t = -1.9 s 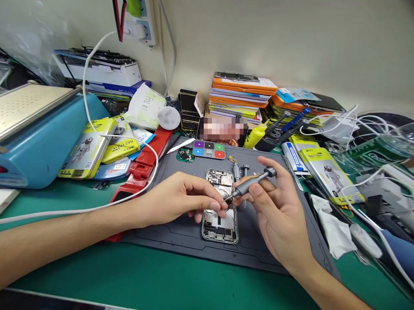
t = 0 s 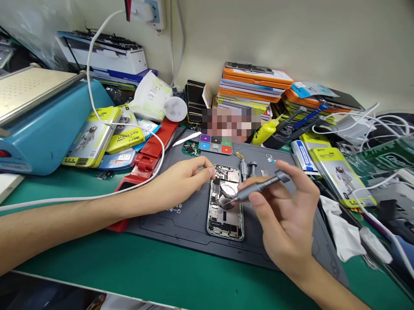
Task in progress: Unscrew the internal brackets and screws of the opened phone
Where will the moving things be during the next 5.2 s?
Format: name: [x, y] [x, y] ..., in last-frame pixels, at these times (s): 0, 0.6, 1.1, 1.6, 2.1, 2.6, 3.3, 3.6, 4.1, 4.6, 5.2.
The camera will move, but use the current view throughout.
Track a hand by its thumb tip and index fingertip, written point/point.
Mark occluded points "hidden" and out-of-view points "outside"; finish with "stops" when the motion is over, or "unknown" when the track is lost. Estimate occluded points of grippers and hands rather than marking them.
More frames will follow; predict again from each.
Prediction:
gray precision screwdriver: [256, 188] [245, 206] [258, 198] [254, 207] [240, 211] [235, 212] [229, 216] [235, 217] [231, 214] stops
left hand: [216, 169]/[210, 179] [213, 190]/[203, 196] [214, 216]/[213, 219] [210, 215]/[211, 219] [210, 216]/[207, 217] [207, 216]/[206, 214] [207, 217]/[210, 217] [205, 218]/[210, 219] [203, 217]/[209, 218] [216, 210]/[209, 211] [195, 164]/[193, 166]
right hand: [255, 192]/[280, 160] [240, 214]/[259, 182] [253, 209]/[278, 173] [248, 217]/[267, 185] [241, 222]/[251, 193] [237, 222]/[244, 193] [250, 224]/[235, 202] [251, 222]/[236, 201] [244, 221]/[232, 201] [235, 221]/[227, 204] [236, 220]/[230, 201]

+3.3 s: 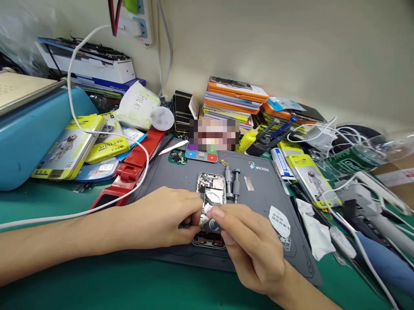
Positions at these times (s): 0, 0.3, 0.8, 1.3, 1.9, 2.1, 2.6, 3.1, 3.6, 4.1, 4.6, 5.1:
gray precision screwdriver: [210, 224] [215, 224] [212, 222] [210, 223] [212, 224] [212, 223] [215, 225] [232, 201] [242, 186] stops
left hand: [191, 225]/[194, 226] [190, 227]/[194, 228] [188, 225]/[193, 226] [200, 217]/[193, 219] [180, 172]/[179, 174] [183, 174]/[180, 176] [180, 170]/[178, 172] [211, 214]/[197, 223] [208, 206]/[211, 211] [209, 201]/[211, 206] [212, 199]/[213, 204] [211, 204]/[216, 203]
right hand: [231, 230]/[213, 210] [231, 228]/[214, 209] [226, 227]/[211, 209] [217, 228]/[207, 211] [218, 227]/[209, 209] [218, 228]/[208, 208] [218, 231]/[208, 212] [235, 204]/[246, 174] [247, 187]/[252, 164] [248, 192]/[255, 167] [247, 188]/[254, 165] [249, 188]/[258, 166]

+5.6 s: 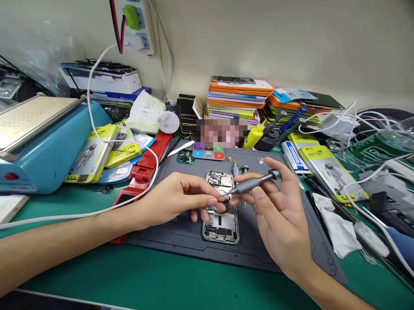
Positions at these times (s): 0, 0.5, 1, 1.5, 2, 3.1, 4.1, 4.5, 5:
gray precision screwdriver: [252, 183] [257, 185] [256, 186] [252, 185] [249, 184] [224, 210] [210, 216] stops
left hand: [221, 200]/[225, 200] [222, 199]/[226, 199] [223, 203]/[224, 203] [222, 205]/[223, 206] [223, 205]/[225, 204] [204, 184]/[197, 196] [205, 188]/[198, 198] [206, 187]/[199, 198] [207, 189]/[202, 199]
right hand: [257, 184]/[265, 161] [264, 186]/[274, 163] [261, 187]/[270, 163] [259, 185]/[264, 162] [257, 183]/[259, 160] [225, 220]/[227, 193] [226, 223]/[209, 201] [235, 222]/[209, 207] [229, 223]/[211, 204]

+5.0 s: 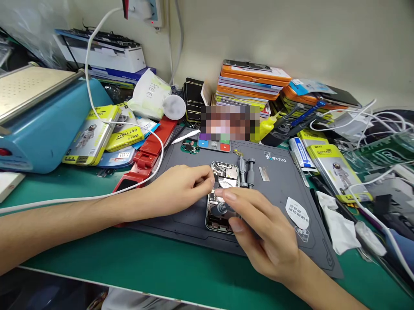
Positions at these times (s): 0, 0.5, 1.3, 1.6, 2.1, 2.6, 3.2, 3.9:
gray precision screwdriver: [220, 208] [254, 191] [250, 192] [250, 192] [253, 192] [267, 182] [273, 185] [271, 186]
left hand: [213, 180]/[207, 190] [197, 146]/[196, 155] [198, 164]/[196, 165] [198, 162]/[196, 163] [202, 152]/[197, 157] [219, 160]/[206, 172] [230, 189]/[227, 192] [230, 190]/[228, 194]
right hand: [236, 216]/[224, 195] [246, 201]/[276, 170] [244, 198]/[260, 173] [245, 199]/[259, 173] [246, 200]/[261, 175] [266, 186]/[284, 163] [272, 190]/[296, 161] [274, 189]/[292, 163]

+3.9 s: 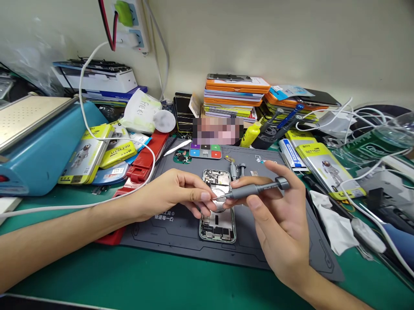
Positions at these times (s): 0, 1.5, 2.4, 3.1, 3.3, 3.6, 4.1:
gray precision screwdriver: [252, 189] [252, 188] [252, 186] [248, 185] [245, 183] [243, 183] [246, 182]
right hand: [256, 193]/[268, 167] [251, 193]/[268, 165] [254, 189]/[268, 162] [252, 186]/[261, 159] [250, 184]/[256, 158] [249, 183]/[249, 158] [253, 180]/[254, 156]

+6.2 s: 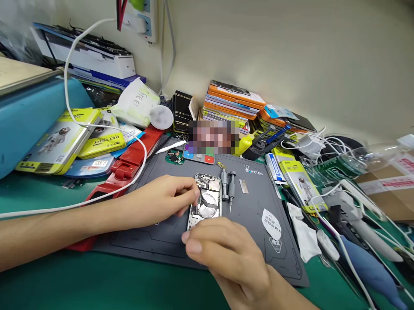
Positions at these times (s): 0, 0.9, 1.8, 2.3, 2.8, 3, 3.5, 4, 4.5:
left hand: [201, 193]/[192, 206] [200, 194]/[188, 208] [201, 184]/[183, 202] [202, 182]/[183, 203] [202, 184]/[181, 204] [201, 186]/[181, 203] [202, 188]/[182, 204] [202, 186]/[183, 202] [201, 177]/[189, 190]
right hand: [215, 257]/[184, 252] [212, 249]/[191, 237] [204, 254]/[191, 236] [204, 246]/[190, 230] [203, 247]/[189, 233] [195, 249]/[189, 228] [197, 249]/[188, 233] [197, 251]/[189, 233] [196, 248]/[190, 227]

